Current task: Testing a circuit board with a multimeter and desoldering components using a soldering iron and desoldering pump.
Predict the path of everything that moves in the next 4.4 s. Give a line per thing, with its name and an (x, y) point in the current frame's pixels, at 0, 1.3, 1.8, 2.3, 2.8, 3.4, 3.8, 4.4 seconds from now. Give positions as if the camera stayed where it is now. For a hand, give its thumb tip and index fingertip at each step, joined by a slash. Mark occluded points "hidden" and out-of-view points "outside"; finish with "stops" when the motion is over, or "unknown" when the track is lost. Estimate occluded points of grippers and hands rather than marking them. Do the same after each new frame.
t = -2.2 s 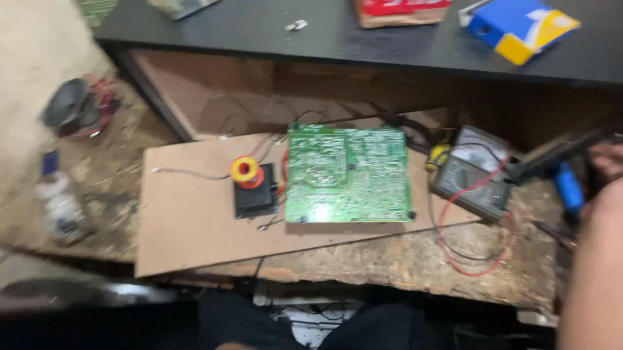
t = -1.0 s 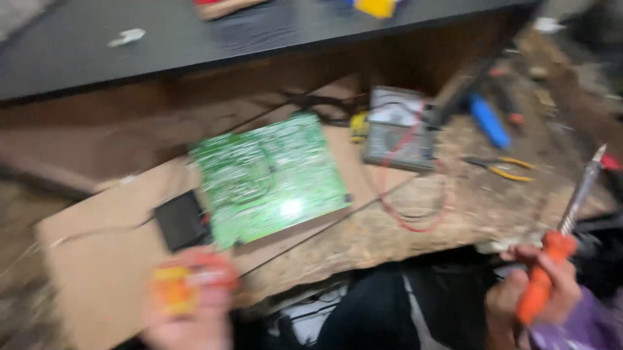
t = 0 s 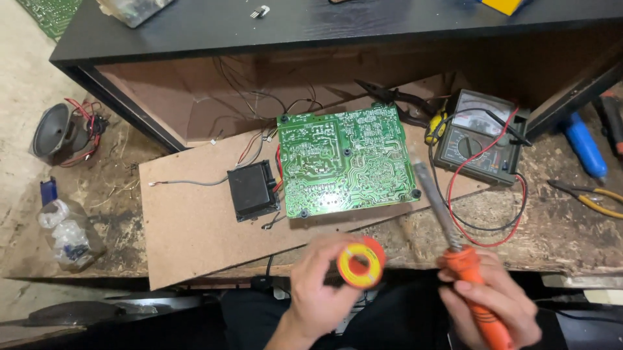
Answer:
orange and yellow solder spool: (361, 263) (334, 193) (336, 194) (338, 194) (340, 192) (342, 194) (344, 192) (291, 200)
orange-handled soldering iron: (462, 261) (437, 249) (435, 246) (440, 242) (439, 241) (443, 241) (440, 240) (510, 251)
left hand: (371, 264)/(356, 245) (342, 198)/(322, 185) (343, 197)/(327, 185) (345, 199)/(327, 184) (348, 195)/(330, 183) (348, 195)/(333, 184) (352, 195)/(334, 182) (307, 203)/(273, 184)
right hand: (446, 290)/(459, 285) (449, 271)/(455, 248) (446, 266)/(450, 245) (460, 258)/(455, 240) (458, 255)/(455, 235) (466, 255)/(460, 237) (463, 256)/(456, 238) (549, 291)/(539, 249)

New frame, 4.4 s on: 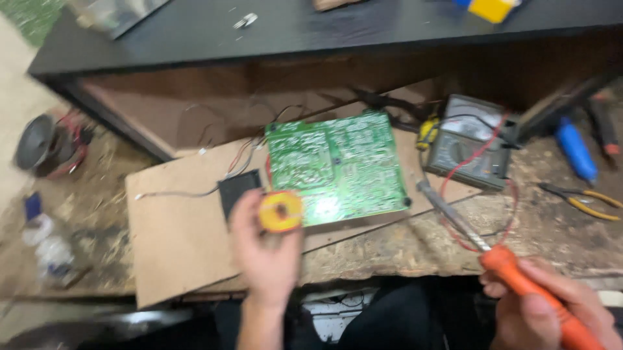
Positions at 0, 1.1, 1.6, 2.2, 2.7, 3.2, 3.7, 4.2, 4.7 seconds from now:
orange and yellow solder spool: (280, 212) (203, 220) stops
orange-handled soldering iron: (499, 262) outside outside (482, 297) (449, 289) (532, 261) (447, 261) (438, 256) (435, 255)
blue and yellow desoldering pump: (576, 150) outside (503, 263) outside (425, 346) (294, 196) (247, 139) (245, 141) (254, 148)
left hand: (296, 215)/(261, 198) (456, 303)/(450, 275) (530, 300)/(503, 276) outside/(427, 340) outside/(433, 326) (294, 241)/(320, 186) (229, 165)/(250, 111) (229, 165)/(250, 115) (240, 173)/(257, 121)
right hand: (539, 304)/(528, 260) outside outside outside/(497, 344) (466, 326)/(439, 300) (569, 314)/(545, 265) (462, 276)/(461, 260) (452, 276)/(455, 259) (450, 270)/(450, 254)

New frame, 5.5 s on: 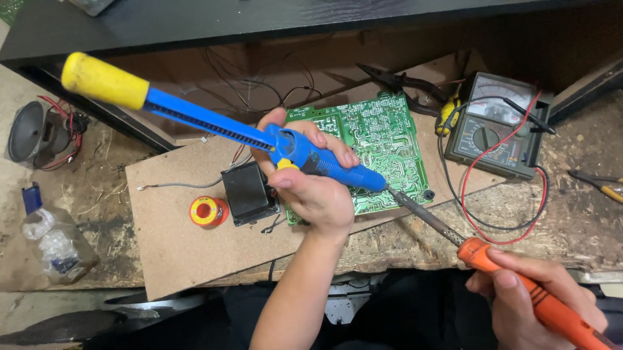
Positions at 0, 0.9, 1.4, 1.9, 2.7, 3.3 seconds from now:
orange-handled soldering iron: (475, 253) (612, 216) (508, 292) (503, 265) (496, 229) (497, 234)
blue and yellow desoldering pump: (277, 144) (462, 316) (391, 342) (430, 288) (242, 180) (256, 180)
left hand: (275, 180)/(286, 119) (457, 345)/(448, 305) (472, 335)/(470, 309) (432, 343)/(434, 276) (231, 226)/(248, 142) (247, 221)/(262, 142)
right hand: (502, 260)/(497, 250) (610, 250)/(604, 245) outside/(546, 308) unknown

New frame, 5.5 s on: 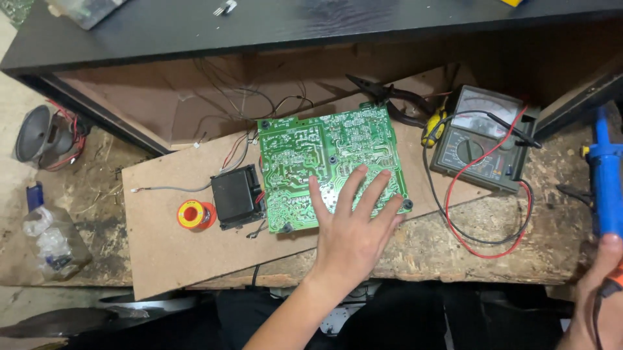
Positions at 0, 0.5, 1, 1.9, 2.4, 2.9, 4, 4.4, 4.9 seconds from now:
orange-handled soldering iron: hidden hidden (590, 200) (458, 157) (461, 164) (458, 168) (457, 155) (459, 155) (507, 152)
left hand: (402, 216)/(400, 202) (413, 235)/(409, 229) (407, 321)/(382, 328) (324, 224)/(276, 195) stops

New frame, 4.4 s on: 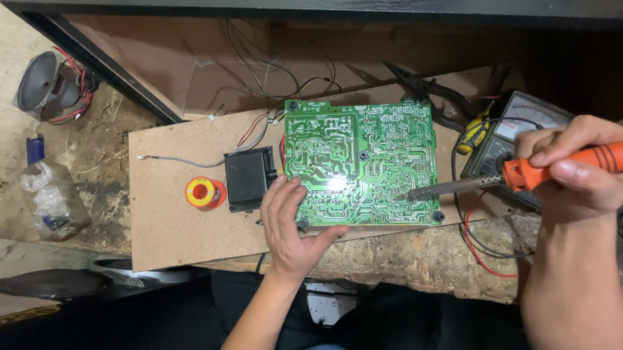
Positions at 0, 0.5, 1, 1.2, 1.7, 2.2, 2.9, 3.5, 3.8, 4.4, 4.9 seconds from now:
orange-handled soldering iron: (520, 175) (571, 178) (521, 185) (519, 185) (521, 185) (523, 188) (568, 185) (525, 203) (525, 204) (541, 208) (525, 208)
right hand: (556, 169)/(543, 164) (620, 173)/(594, 168) (558, 188)/(542, 175) (559, 190)/(536, 177) (560, 186)/(545, 176) (564, 189)/(547, 179) (611, 189)/(593, 187) (565, 211)/(540, 202) (566, 212)/(542, 203) (592, 221)/(565, 206) (571, 209)/(553, 210)

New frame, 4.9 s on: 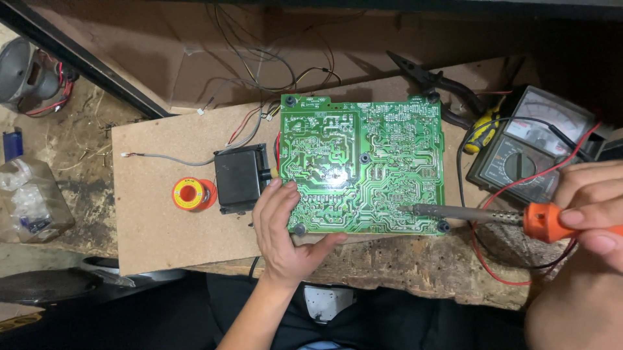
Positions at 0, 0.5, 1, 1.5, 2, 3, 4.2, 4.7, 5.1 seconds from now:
orange-handled soldering iron: (541, 222) (555, 223) (543, 220) (539, 218) (540, 208) (539, 200) (571, 200) (540, 204) (541, 204)
right hand: (595, 226)/(573, 226) (622, 241)/(585, 223) (597, 234)/(566, 215) (589, 232)/(563, 216) (589, 218)/(559, 204) (590, 204)/(563, 192) outside/(597, 187) (587, 218)/(558, 199) (589, 217)/(562, 199)

